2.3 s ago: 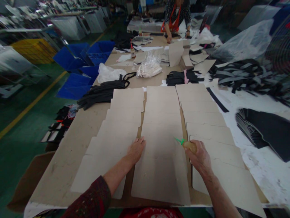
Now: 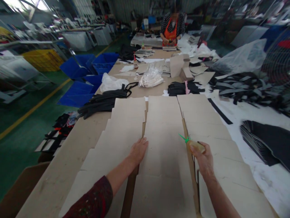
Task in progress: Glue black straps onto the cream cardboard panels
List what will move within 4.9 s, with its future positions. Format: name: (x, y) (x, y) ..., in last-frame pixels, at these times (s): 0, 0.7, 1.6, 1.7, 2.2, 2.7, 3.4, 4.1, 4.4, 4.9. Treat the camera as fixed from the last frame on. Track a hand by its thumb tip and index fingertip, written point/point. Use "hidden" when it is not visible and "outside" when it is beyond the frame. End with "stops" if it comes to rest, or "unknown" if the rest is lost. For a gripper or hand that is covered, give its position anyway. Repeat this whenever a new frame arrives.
glue bottle with green nozzle: (195, 147) (188, 140) (169, 138) (166, 138) (162, 135) (163, 136) (189, 129) (185, 124) (187, 124) (169, 122)
left hand: (143, 147)/(148, 144) (144, 142)/(148, 142) (146, 142)/(149, 141) (146, 142)/(149, 141) (146, 142)/(149, 141) (145, 143)/(149, 141) (150, 122)/(150, 124) stops
right hand: (191, 146)/(197, 143) (186, 140)/(189, 136) (167, 140)/(170, 134) (164, 140)/(167, 134) (161, 137)/(162, 133) (161, 136)/(165, 132) (185, 129)/(191, 127) (182, 124)/(186, 121) (184, 125)/(187, 122) (167, 123)/(171, 120)

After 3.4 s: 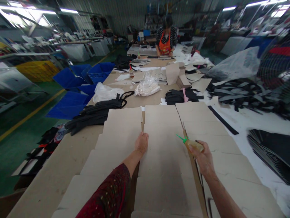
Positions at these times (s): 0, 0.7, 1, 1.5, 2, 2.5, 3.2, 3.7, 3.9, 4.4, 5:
glue bottle with green nozzle: (193, 145) (188, 138) (190, 138) (170, 137) (163, 137) (164, 136) (185, 125) (183, 123) (184, 123) (180, 122) (161, 123)
right hand: (190, 145)/(195, 142) (185, 139)/(189, 135) (187, 139)/(190, 135) (168, 138)/(172, 133) (161, 138)/(162, 133) (162, 137)/(164, 133) (181, 125)/(186, 123) (180, 123)/(184, 120) (181, 123)/(184, 120) (178, 123)/(182, 119) (160, 124)/(162, 119)

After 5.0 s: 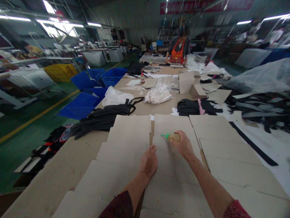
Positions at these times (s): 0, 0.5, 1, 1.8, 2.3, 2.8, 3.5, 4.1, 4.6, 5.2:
glue bottle with green nozzle: (174, 137) (176, 135) (186, 130) (191, 125) (194, 125) (181, 123) (169, 121) (223, 157) outside hidden
left hand: (153, 155)/(156, 146) (154, 155)/(156, 146) (153, 155)/(156, 147) (153, 155)/(156, 147) (153, 155)/(157, 146) (153, 156)/(156, 147) (154, 156)/(156, 147) (153, 155)/(156, 146) (155, 148)/(155, 143) (183, 195)/(180, 185)
right hand: (172, 139)/(175, 133) (174, 137)/(176, 133) (183, 130)/(188, 127) (189, 125)/(193, 122) (191, 125)/(195, 122) (178, 123)/(182, 121) (168, 123)/(170, 119) unknown

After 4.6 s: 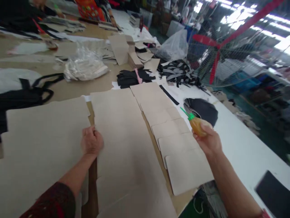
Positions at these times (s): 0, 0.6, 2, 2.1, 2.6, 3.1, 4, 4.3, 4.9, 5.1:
glue bottle with green nozzle: (198, 125) (232, 179) (207, 186) (206, 186) (210, 185) (221, 171) (227, 174) (232, 174) (219, 159) (215, 154)
left hand: (97, 131)/(97, 125) (126, 150)/(124, 146) (185, 198)/(183, 191) (184, 196)/(183, 191) (182, 196)/(181, 190) (179, 195)/(175, 173) (178, 194)/(175, 168) (179, 194)/(175, 167) (181, 195)/(175, 167) (181, 196)/(175, 168)
right hand: (199, 124)/(199, 120) (238, 179)/(232, 172) (209, 190)/(204, 180) (208, 189)/(203, 180) (211, 188)/(205, 179) (224, 174)/(217, 165) (228, 176)/(224, 168) (231, 176)/(227, 168) (221, 161)/(217, 154) (215, 156)/(212, 149)

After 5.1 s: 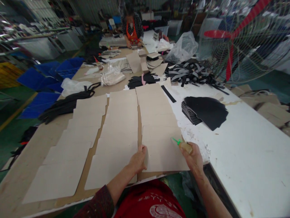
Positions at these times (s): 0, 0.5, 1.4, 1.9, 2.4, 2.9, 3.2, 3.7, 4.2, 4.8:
glue bottle with green nozzle: (186, 147) (187, 145) (170, 142) (159, 140) (162, 141) (171, 130) (184, 124) (181, 126) (179, 125) (179, 125)
left hand: (144, 169)/(147, 149) (144, 170)/(147, 149) (144, 151)/(146, 147) (145, 150)/(146, 145) (144, 149)/(146, 145) (144, 144)/(145, 142) (148, 138)/(150, 128) (143, 136)/(148, 130) stops
right hand: (182, 148)/(187, 143) (184, 145)/(187, 141) (168, 144)/(171, 138) (158, 142)/(159, 137) (160, 143)/(161, 138) (168, 129)/(173, 127) (181, 123)/(187, 122) (179, 127)/(182, 124) (177, 125)/(179, 122) (176, 125)/(179, 122)

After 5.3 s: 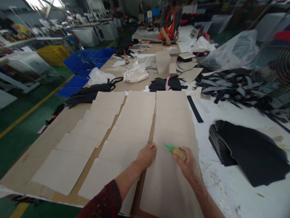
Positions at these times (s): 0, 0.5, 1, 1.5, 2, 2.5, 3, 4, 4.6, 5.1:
glue bottle with green nozzle: (178, 153) (174, 149) (178, 147) (205, 141) (200, 137) (196, 136) (173, 133) (194, 125) (194, 121) (195, 122)
left hand: (151, 155)/(157, 149) (151, 155)/(157, 150) (151, 155)/(157, 148) (152, 138)/(158, 136) (153, 137)/(157, 136) (153, 137)/(157, 136) (153, 137)/(158, 135) (153, 137)/(158, 130) (154, 124)/(158, 124) (155, 123)/(158, 124)
right hand: (176, 155)/(180, 149) (173, 150)/(174, 145) (176, 147)/(180, 143) (201, 141)/(207, 137) (197, 138)/(200, 134) (192, 136)/(196, 132) (172, 134)/(173, 129) (190, 124)/(195, 122) (192, 121)/(196, 118) (192, 121)/(195, 118)

